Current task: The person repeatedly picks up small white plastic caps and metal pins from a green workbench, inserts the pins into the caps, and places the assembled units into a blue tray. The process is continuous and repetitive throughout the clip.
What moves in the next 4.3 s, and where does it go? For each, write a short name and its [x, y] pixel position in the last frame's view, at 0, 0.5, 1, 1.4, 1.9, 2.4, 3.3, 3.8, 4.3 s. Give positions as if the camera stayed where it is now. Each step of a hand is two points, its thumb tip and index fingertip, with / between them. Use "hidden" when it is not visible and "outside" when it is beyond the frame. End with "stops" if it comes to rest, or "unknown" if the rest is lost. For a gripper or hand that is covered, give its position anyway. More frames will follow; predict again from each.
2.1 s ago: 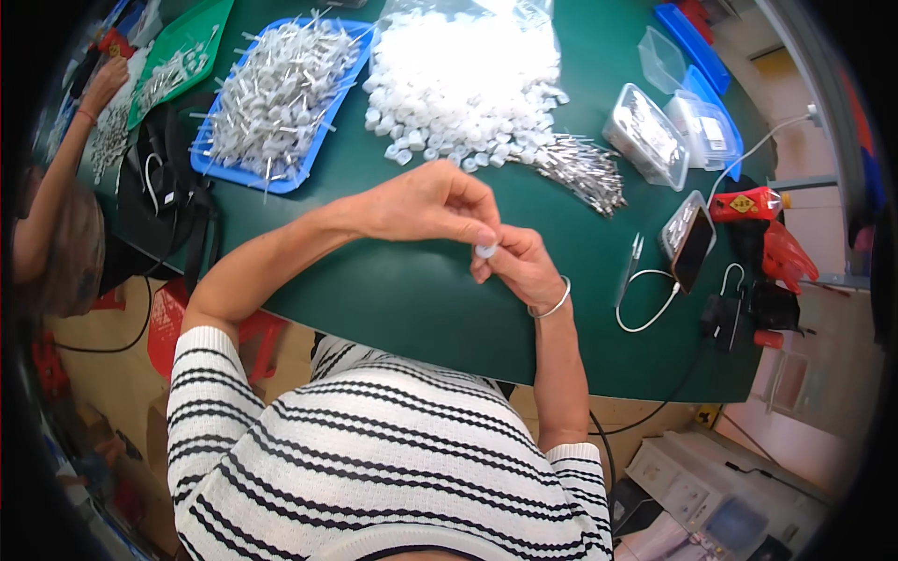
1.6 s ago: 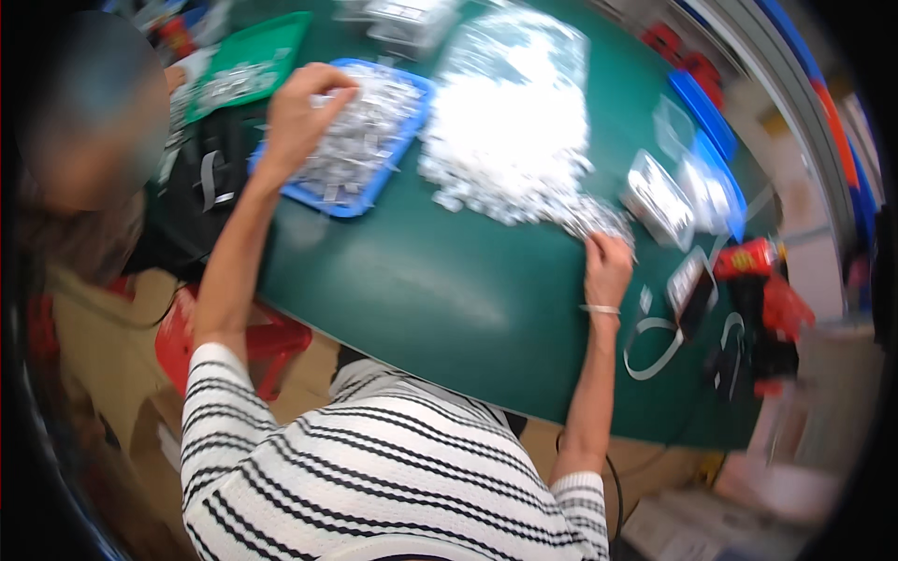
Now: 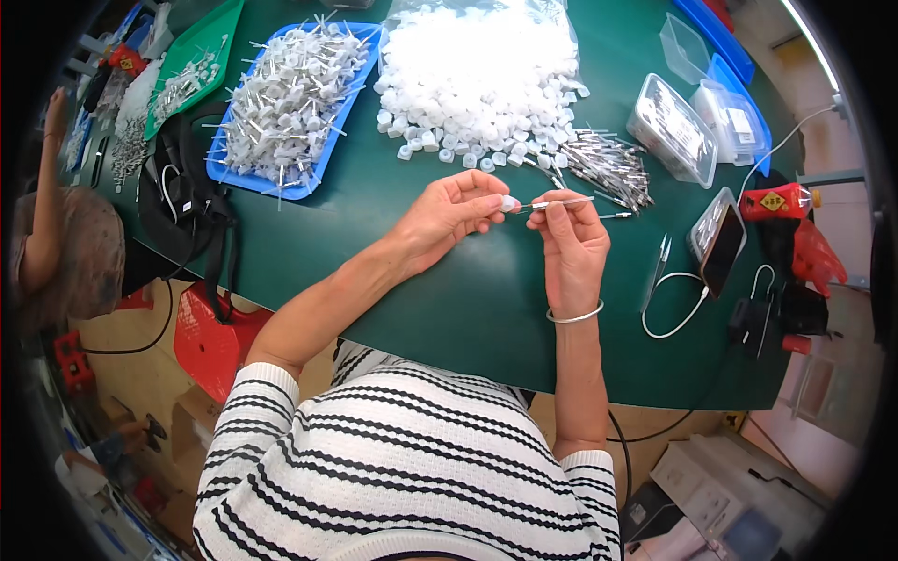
thin metal pin: [557, 202] [552, 213] [555, 213] [550, 212] [550, 212] [550, 215] [545, 219] stops
right hand: [554, 205]/[548, 196] [537, 215]/[543, 204] [544, 215]/[545, 203] [544, 214]/[541, 202] [544, 212]/[540, 202] [536, 216]/[540, 205] [530, 220]/[536, 211] stops

